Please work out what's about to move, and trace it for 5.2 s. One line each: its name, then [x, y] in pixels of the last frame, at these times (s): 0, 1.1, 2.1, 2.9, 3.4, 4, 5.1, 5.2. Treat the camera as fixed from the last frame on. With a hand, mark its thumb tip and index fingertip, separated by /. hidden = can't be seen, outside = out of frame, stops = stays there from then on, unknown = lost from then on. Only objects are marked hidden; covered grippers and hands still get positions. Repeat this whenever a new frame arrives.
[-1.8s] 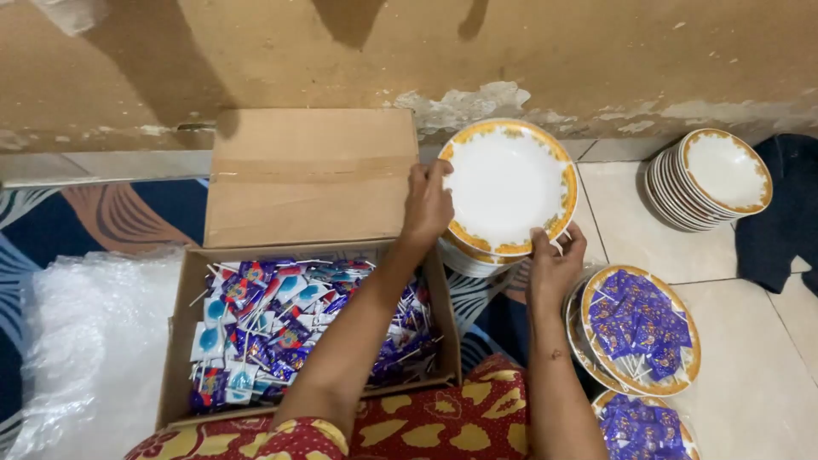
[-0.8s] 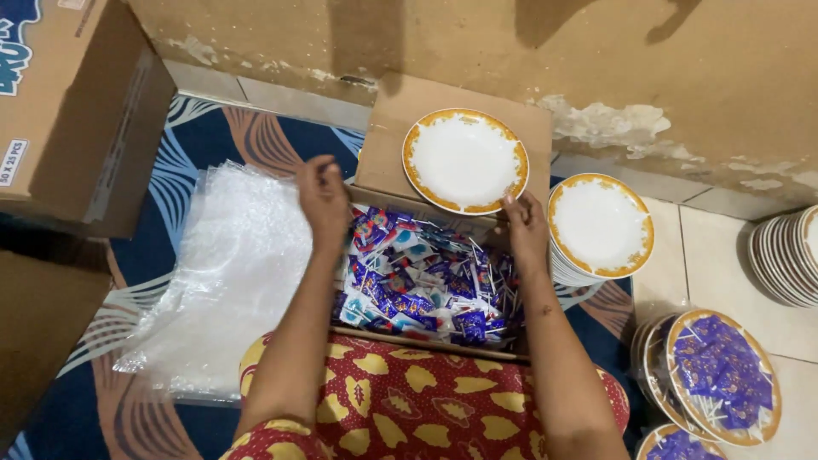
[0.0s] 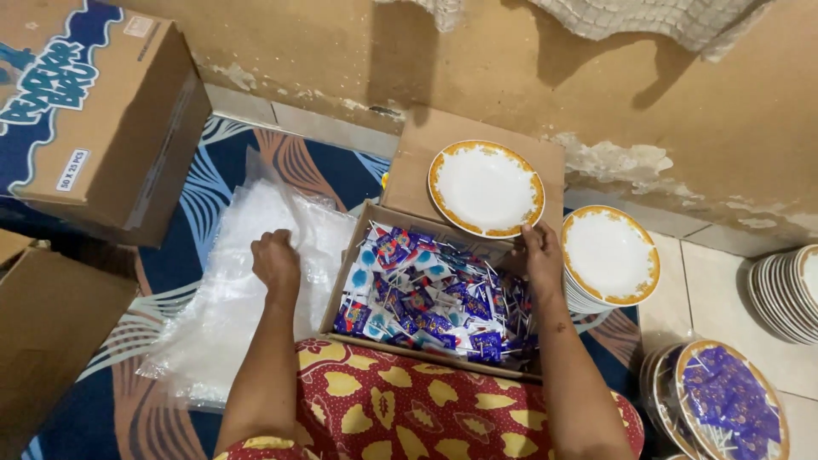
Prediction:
clear plastic bag: [252, 271] [452, 210] [476, 244] [491, 215] [514, 216] [496, 179] [502, 198] [502, 195]
left hand: [287, 242]/[290, 239] [460, 195]/[466, 190] [402, 230]/[393, 214] [393, 232]/[401, 215] [426, 242]/[416, 197] [413, 185]/[410, 184] [431, 257]/[421, 227] [438, 261]/[430, 226]
right hand: [524, 221]/[536, 219] [479, 264]/[498, 250] [525, 277]/[543, 254] [554, 295]/[548, 265] [600, 252]/[593, 244] [531, 258]/[530, 257] [532, 268]/[542, 249] [529, 269]/[542, 249]

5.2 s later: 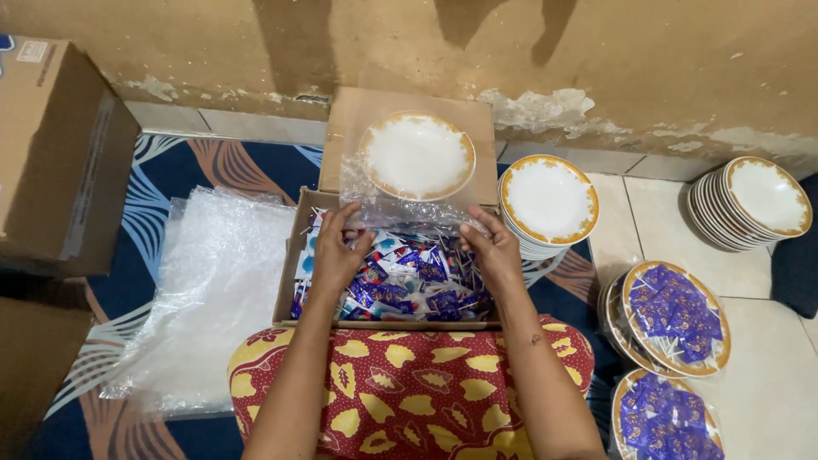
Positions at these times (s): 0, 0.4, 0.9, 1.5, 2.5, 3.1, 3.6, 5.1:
white plate with gold rim: [417, 157] [417, 157] [417, 157] [417, 157] [417, 157] [417, 157] [431, 172] [434, 201]
clear plastic bag: [414, 160] [412, 172] [415, 168] [414, 172] [410, 169] [409, 150] [400, 149] [423, 147]
left hand: [375, 236]/[360, 204] [352, 209]/[346, 207] [352, 227]/[351, 217] [358, 218]/[362, 220] [333, 209]/[346, 219] [349, 180]/[344, 149] [341, 184]/[337, 152] [376, 213]/[373, 205]
right hand: [461, 228]/[473, 208] [470, 214]/[468, 206] [474, 233]/[469, 224] [472, 218]/[473, 207] [463, 227]/[474, 209] [466, 185]/[452, 175] [463, 186]/[469, 188] [477, 223]/[499, 220]

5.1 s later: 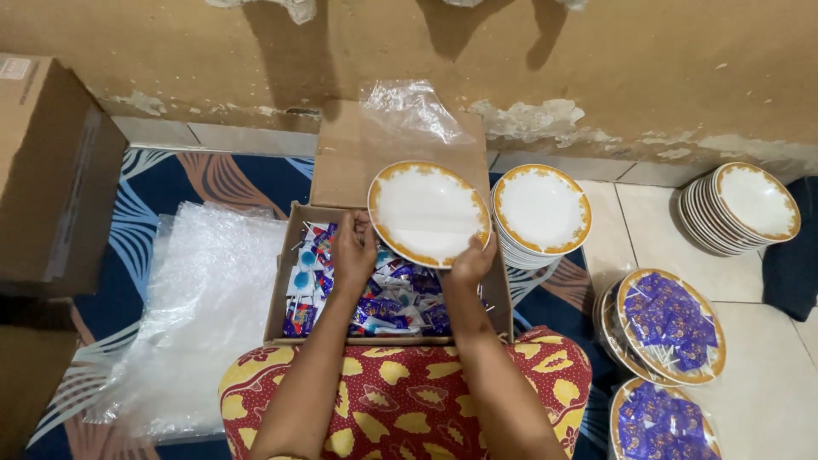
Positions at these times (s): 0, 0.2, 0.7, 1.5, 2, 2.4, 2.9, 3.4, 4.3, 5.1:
white plate with gold rim: [428, 213] [429, 191] [413, 179] [402, 161] stops
clear plastic bag: [415, 160] [419, 153] [409, 160] [402, 175] [403, 180] [401, 175] stops
left hand: [369, 227]/[367, 219] [371, 227]/[370, 211] [363, 217]/[367, 212] [361, 234]/[350, 216] [345, 207]/[353, 205] [345, 185]/[347, 188] [365, 209]/[357, 197] [353, 179]/[358, 171] [366, 181]/[374, 168] [358, 251]/[367, 248]
right hand: [472, 235]/[493, 231] [455, 216]/[476, 224] [393, 228]/[398, 214] [394, 226]/[400, 200] [452, 207]/[452, 201] [453, 189]/[449, 178] [441, 212]/[449, 195] [450, 182]/[447, 173] [435, 193]/[430, 168] [459, 236]/[451, 231]

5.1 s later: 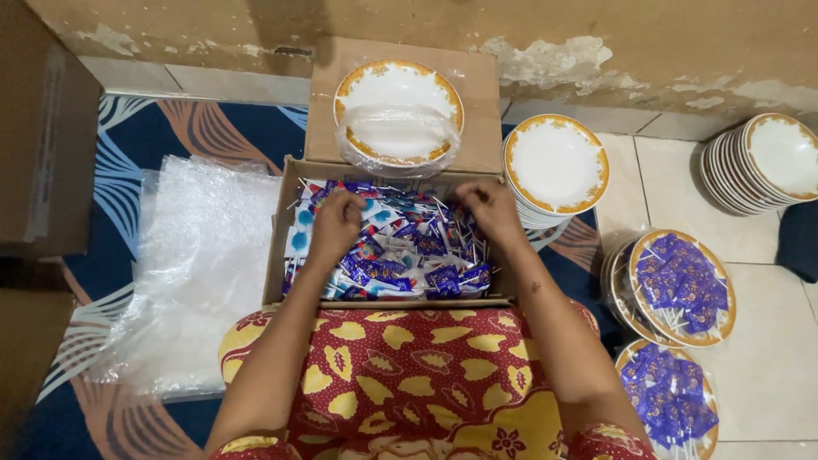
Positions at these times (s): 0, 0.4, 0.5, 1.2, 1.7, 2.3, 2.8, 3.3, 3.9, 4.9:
left hand: [357, 212]/[366, 208] [369, 230]/[379, 224] [366, 231]/[376, 225] [361, 223]/[371, 217] [320, 208]/[327, 196] [374, 225]/[381, 213] [433, 225]/[425, 208] [404, 232]/[407, 222] [347, 216]/[344, 206] [386, 237]/[374, 247]
right hand: [465, 195]/[456, 190] [434, 229]/[461, 231] [430, 228]/[458, 238] [433, 268]/[435, 267] [378, 182]/[392, 186] [476, 215]/[475, 199] [455, 242]/[450, 221] [456, 257]/[456, 248] [453, 240]/[449, 227] [450, 263]/[458, 259]

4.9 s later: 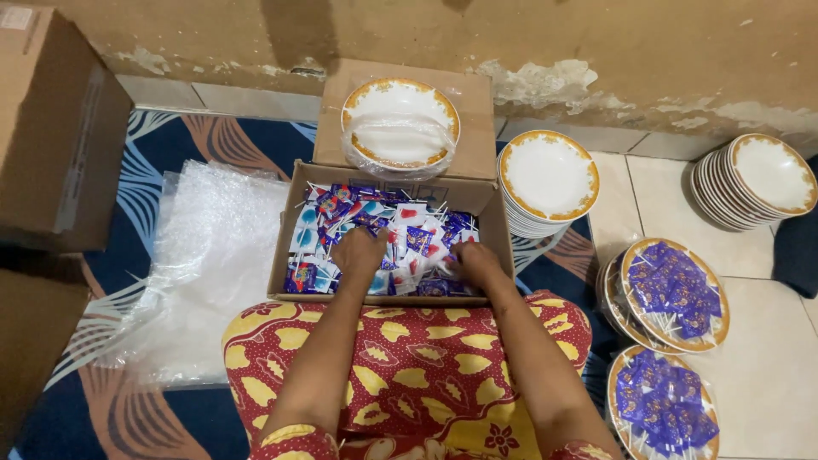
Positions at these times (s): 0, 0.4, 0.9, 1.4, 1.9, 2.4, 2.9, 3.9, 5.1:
purple wrapped lollipop: hidden hidden hidden [385, 147] [393, 135] [395, 133] [385, 98] stops
purple wrapped lollipop: hidden hidden hidden [425, 147] [420, 140] [431, 137] [415, 122] [420, 112] [420, 112]
purple wrapped lollipop: hidden hidden hidden hidden hidden hidden hidden [386, 220] [384, 139]
left hand: [384, 237]/[372, 247] [389, 226]/[374, 226] [361, 249]/[365, 249] [377, 163]/[378, 165] [395, 164]/[401, 160] [413, 161]/[417, 163] [391, 153]/[399, 136] [399, 223]/[390, 216] [374, 146]/[379, 137]
right hand: [445, 265]/[453, 263] [449, 248]/[462, 244] [449, 255]/[447, 251] [434, 165]/[440, 167] [425, 156]/[424, 160] [445, 146]/[441, 144] [421, 132]/[418, 129] [448, 230]/[451, 228] [435, 162]/[432, 154]

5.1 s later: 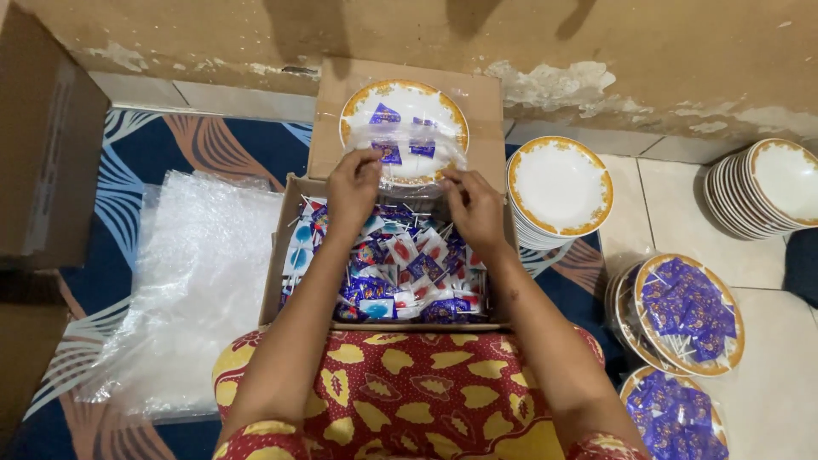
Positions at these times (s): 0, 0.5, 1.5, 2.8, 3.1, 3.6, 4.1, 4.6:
purple wrapped lollipop: hidden hidden [400, 227] [404, 141] stops
purple wrapped lollipop: hidden hidden [438, 231] [419, 143] stops
purple wrapped lollipop: hidden hidden hidden hidden hidden [386, 184] [399, 104] [400, 104]
purple wrapped lollipop: hidden hidden hidden hidden hidden [442, 184] [435, 147] [428, 114]
left hand: [376, 164]/[382, 153] [414, 256]/[391, 247] [400, 255]/[394, 245] [395, 232]/[399, 232] [370, 229]/[375, 225] [369, 213]/[372, 210] [373, 145]/[378, 138] [375, 238]/[383, 232]
right hand: [444, 183]/[440, 174] [446, 281]/[440, 271] [452, 256]/[454, 247] [451, 240]/[450, 240] [458, 239]/[457, 231] [447, 220]/[450, 217] [442, 149]/[437, 145] [458, 231]/[453, 220]

